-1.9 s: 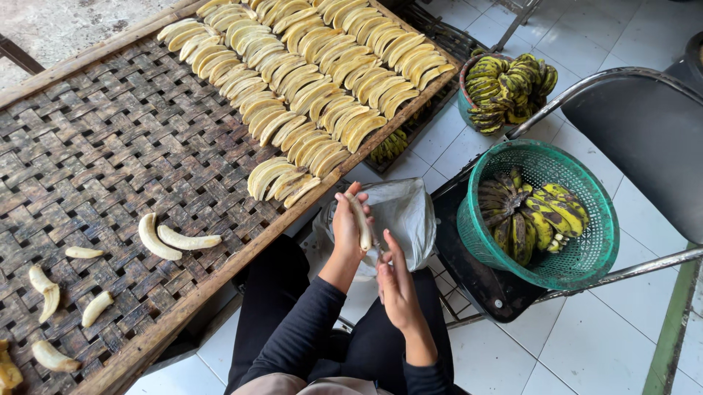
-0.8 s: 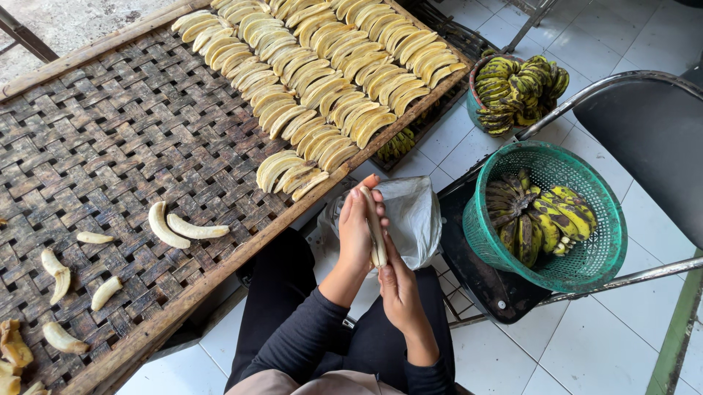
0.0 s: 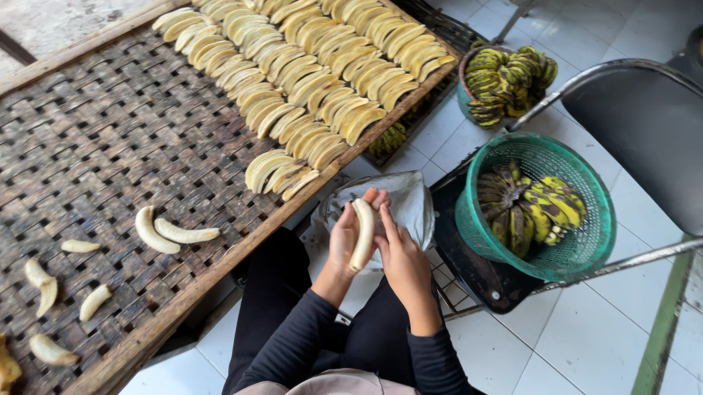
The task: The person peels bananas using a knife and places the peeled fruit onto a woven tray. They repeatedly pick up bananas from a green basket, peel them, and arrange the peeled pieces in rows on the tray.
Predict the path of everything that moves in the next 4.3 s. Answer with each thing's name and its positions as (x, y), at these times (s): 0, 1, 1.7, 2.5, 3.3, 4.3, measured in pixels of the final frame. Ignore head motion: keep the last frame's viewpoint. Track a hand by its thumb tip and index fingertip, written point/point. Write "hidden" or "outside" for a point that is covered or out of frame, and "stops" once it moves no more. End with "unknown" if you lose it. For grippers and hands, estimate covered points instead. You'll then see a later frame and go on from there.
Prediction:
metal kitchen knife: (379, 225) (562, 194) (463, 232) (395, 234) (399, 239) (388, 244)
peeled banana: (362, 234) (157, 198) (160, 220) stops
small banana with a brown bruise: hidden hidden (441, 219) (369, 217) (369, 215) (384, 222)
left hand: (347, 202)/(375, 191) (172, 202)/(150, 190) (423, 241)/(425, 208) (369, 234)/(383, 216) (364, 221)/(363, 200) (366, 208)/(383, 219)
right hand: (379, 239)/(384, 204) (559, 211)/(572, 206) (436, 226)/(444, 223) (398, 245)/(401, 226) (409, 214)/(383, 231) (386, 256)/(379, 222)

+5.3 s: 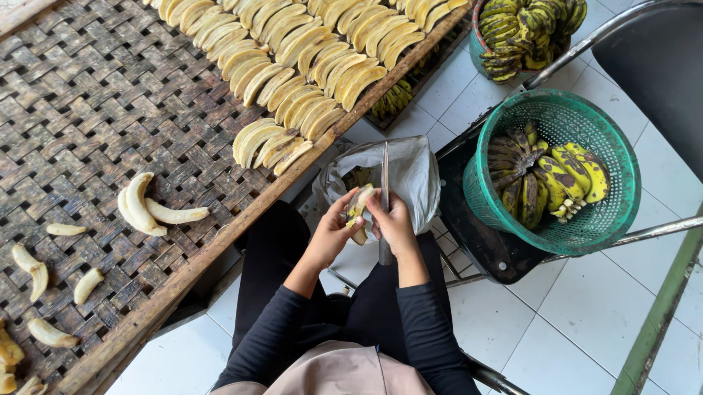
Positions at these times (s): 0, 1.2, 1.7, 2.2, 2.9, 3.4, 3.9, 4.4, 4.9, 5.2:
metal kitchen knife: (386, 203) (440, 190) (398, 204) (445, 163) (426, 185) (401, 179) (415, 195) (366, 225) stops
small banana with a brown bruise: (359, 212) (345, 187) (360, 185) (370, 208) (353, 179) (368, 189) (386, 196) (353, 184) (346, 188) (357, 205)
left hand: (361, 219)/(357, 189) (338, 180)/(330, 171) (358, 178)/(359, 164) (366, 211)/(379, 197) (348, 184)/(353, 165) (356, 184)/(376, 172) (374, 204)/(373, 181) (323, 159)/(340, 144) (317, 158)/(337, 147) (331, 169)/(353, 161)
right hand: (373, 198)/(370, 197) (421, 179)/(421, 173) (385, 196)/(383, 195) (433, 169)/(433, 168) (416, 187)/(420, 184) (383, 187)/(388, 175) (404, 186)/(394, 181) (374, 241)/(377, 206) (371, 248)/(371, 214) (372, 245)/(373, 211)

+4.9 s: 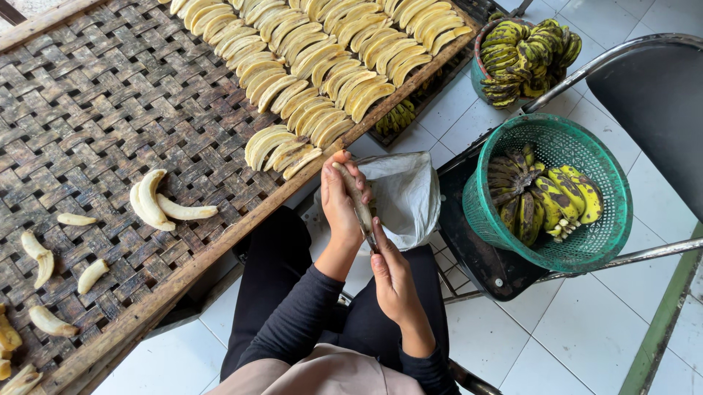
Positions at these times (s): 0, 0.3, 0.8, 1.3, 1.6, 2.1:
metal kitchen knife: (369, 235) (374, 236) (383, 236) (406, 194) (565, 166) (560, 183)
small banana with a brown bruise: (354, 195) (363, 212) (372, 239) (360, 227) (231, 186) (110, 204)
left hand: (327, 166)/(346, 156) (340, 176)/(361, 171) (358, 199)/(378, 197) (346, 189)/(372, 183) (243, 171)/(238, 155) (146, 181)/(116, 167)
right hand: (375, 254)/(377, 221) (376, 252)/(378, 219) (378, 244)/(386, 210) (412, 210)/(426, 176) (547, 189)/(567, 180) (554, 203)/(571, 193)

